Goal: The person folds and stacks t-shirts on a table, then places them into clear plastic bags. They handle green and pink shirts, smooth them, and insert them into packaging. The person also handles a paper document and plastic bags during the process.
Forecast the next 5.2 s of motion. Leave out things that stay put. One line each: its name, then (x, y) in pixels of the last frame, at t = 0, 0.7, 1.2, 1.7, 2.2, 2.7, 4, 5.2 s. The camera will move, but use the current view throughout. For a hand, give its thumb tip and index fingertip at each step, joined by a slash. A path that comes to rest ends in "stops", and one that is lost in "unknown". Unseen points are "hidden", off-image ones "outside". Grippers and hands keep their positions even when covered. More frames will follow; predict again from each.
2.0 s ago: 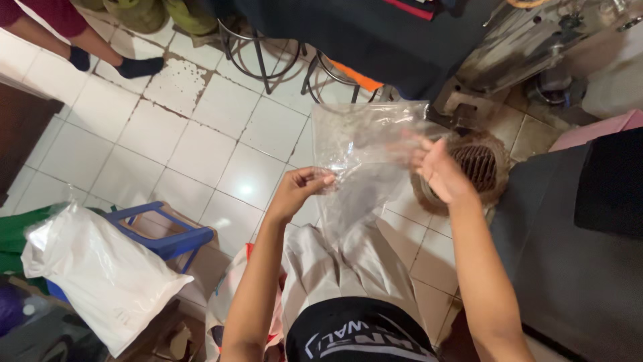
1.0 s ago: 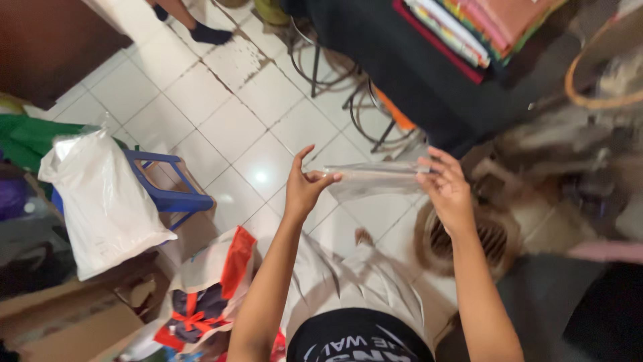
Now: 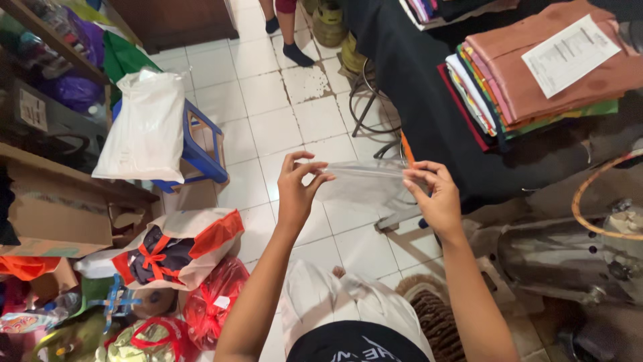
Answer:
small clear plastic bag: (366, 184) (359, 207) (302, 197) (232, 170) (216, 119) (197, 86) hidden hidden
white plastic bag of packaging: (146, 129) (146, 129) (146, 129) (146, 129) (146, 129) (146, 129) (202, 123) (196, 124)
large clear plastic bag: hidden hidden hidden hidden hidden hidden (218, 96) (188, 37)
left hand: (330, 175)/(324, 165) (319, 188)/(316, 186) (261, 207)/(268, 188) (190, 174)/(199, 168) (176, 141)/(184, 132) (171, 104)/(175, 86) (198, 98)/(191, 79) (202, 109)/(201, 99)
right hand: (406, 183)/(406, 173) (399, 185)/(397, 182) (339, 145)/(333, 134) (254, 166)/(254, 166) (249, 82)/(242, 91) (214, 85)/(215, 89) (213, 106)/(220, 111) (214, 29)/(207, 22)

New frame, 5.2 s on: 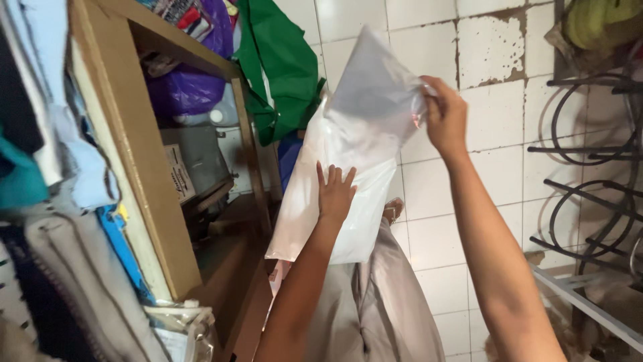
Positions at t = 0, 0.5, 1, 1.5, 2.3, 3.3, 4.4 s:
white plastic bag of packaging: (337, 196) (328, 209) (316, 246) stops
large clear plastic bag: (372, 96) (453, 156) (399, 273) (552, 296) (508, 292) (499, 286) (480, 282)
left hand: (355, 188)/(352, 168) (352, 187)/(345, 164) (367, 223)/(367, 196) (469, 342)/(477, 316) (484, 316)/(478, 282) (438, 308)/(465, 271) (381, 299)/(376, 266)
right hand: (433, 100)/(423, 81) (518, 198)/(511, 183) outside outside/(552, 318) (484, 347)/(499, 336) (562, 327)/(558, 303) (572, 304)/(576, 282)

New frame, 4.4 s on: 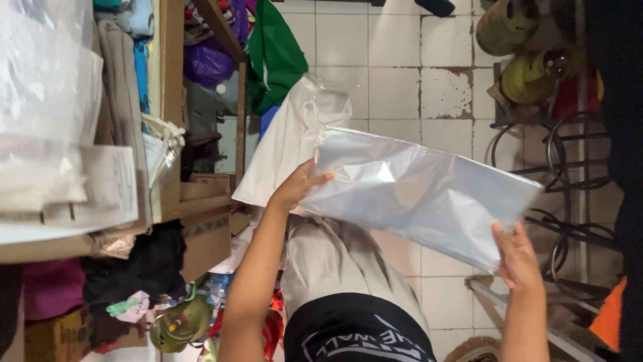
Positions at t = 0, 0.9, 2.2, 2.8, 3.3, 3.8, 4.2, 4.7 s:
white plastic bag of packaging: (291, 136) (311, 151) (308, 133) (308, 131) (298, 139) (308, 145) (319, 142) (315, 150)
large clear plastic bag: (417, 193) (404, 102) (367, 77) (344, 94) (350, 117) (335, 121) hidden hidden
left hand: (331, 177)/(333, 162) (326, 91)/(317, 83) (303, 128)/(299, 100) (307, 132)/(304, 109) (322, 138)/(329, 137) (319, 112)/(314, 101) (310, 124)/(311, 114) (263, 152)/(273, 151)
right hand: (498, 231)/(505, 220) (463, 103)/(463, 105) (410, 46)/(398, 49) (354, 62)/(361, 60) (357, 89)/(363, 84) (338, 131)/(337, 122) (341, 121)/(379, 111) (350, 149)/(355, 148)

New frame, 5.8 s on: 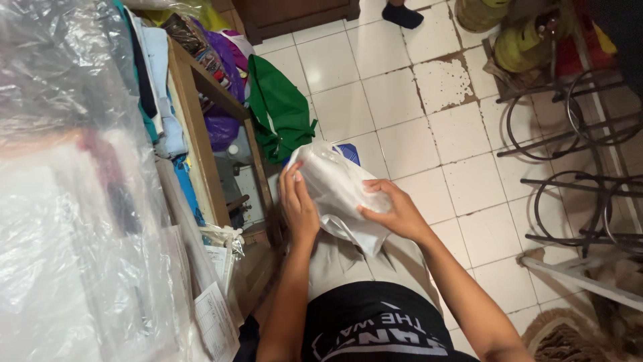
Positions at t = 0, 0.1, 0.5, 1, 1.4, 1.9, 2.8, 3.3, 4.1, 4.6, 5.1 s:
white plastic bag of packaging: (340, 196) (339, 200) (343, 197) (346, 193) (353, 184) (360, 185) (358, 179) (356, 180) (366, 194) (364, 207) (360, 211)
clear plastic wrapper pack: hidden hidden hidden hidden hidden (388, 134) hidden hidden hidden hidden (389, 197)
left hand: (298, 174)/(300, 159) (312, 175)/(292, 163) (305, 195)/(298, 164) (303, 199)/(296, 165) (310, 197)/(319, 158) (320, 194)/(329, 154) (322, 198)/(328, 153) (328, 195)/(334, 146) (334, 196)/(341, 144) (342, 205)/(358, 163) (336, 201)/(357, 157)
right hand: (362, 209)/(370, 193) (355, 220)/(363, 191) (376, 193)/(381, 161) (370, 178)/(365, 162) (380, 166)/(372, 157) (423, 120)/(420, 102) (375, 166)/(369, 137) (380, 169)/(374, 158) (395, 201)/(372, 189) (388, 198)/(383, 188) (373, 205)/(391, 191)

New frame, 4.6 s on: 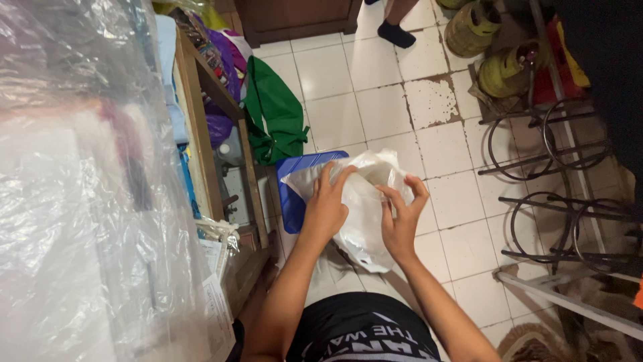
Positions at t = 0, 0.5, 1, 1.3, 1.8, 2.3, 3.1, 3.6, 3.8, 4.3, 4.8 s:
white plastic bag of packaging: (360, 209) (355, 214) (357, 212) (363, 207) (365, 202) (366, 199) (363, 198) (358, 186) (359, 184) (352, 181) (354, 180)
clear plastic wrapper pack: hidden (384, 200) (380, 202) (391, 188) (405, 176) (411, 154) (408, 147) (395, 162) stops
left hand: (338, 207)/(354, 167) (332, 204)/(353, 161) (332, 201)/(349, 154) (328, 194)/(345, 153) (331, 188)/(339, 143) (326, 192)/(346, 151) (322, 196)/(341, 152) (329, 187)/(343, 152) (330, 189)/(344, 153) (331, 185)/(341, 158) (311, 195)/(341, 166)
right hand: (384, 200)/(378, 191) (368, 208)/(386, 194) (388, 229)/(371, 216) (416, 210)/(399, 197) (417, 194)/(422, 154) (430, 142)/(433, 135) (427, 135)/(429, 120) (385, 179)/(388, 150) (375, 180)/(379, 156) (352, 220)/(356, 176) (376, 217)/(374, 192)

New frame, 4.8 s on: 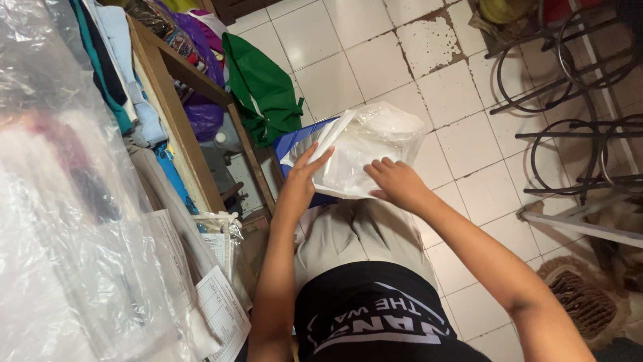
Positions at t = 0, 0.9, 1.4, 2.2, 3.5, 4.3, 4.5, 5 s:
white plastic bag of packaging: (347, 159) (350, 161) (344, 160) (342, 159) (355, 146) (352, 146) stops
left hand: (304, 180)/(331, 147) (318, 184)/(319, 149) (315, 186)/(325, 154) (320, 191)/(335, 155) (328, 192)/(330, 150) (329, 193)/(327, 150) (331, 194)/(328, 151) (344, 189)/(327, 154)
right hand: (374, 194)/(369, 169) (351, 182)/(352, 172) (351, 164)/(377, 107) (377, 124)/(383, 106) (362, 151)/(365, 151) (370, 155)/(362, 144) (366, 152)/(367, 150) (339, 175)/(347, 164)

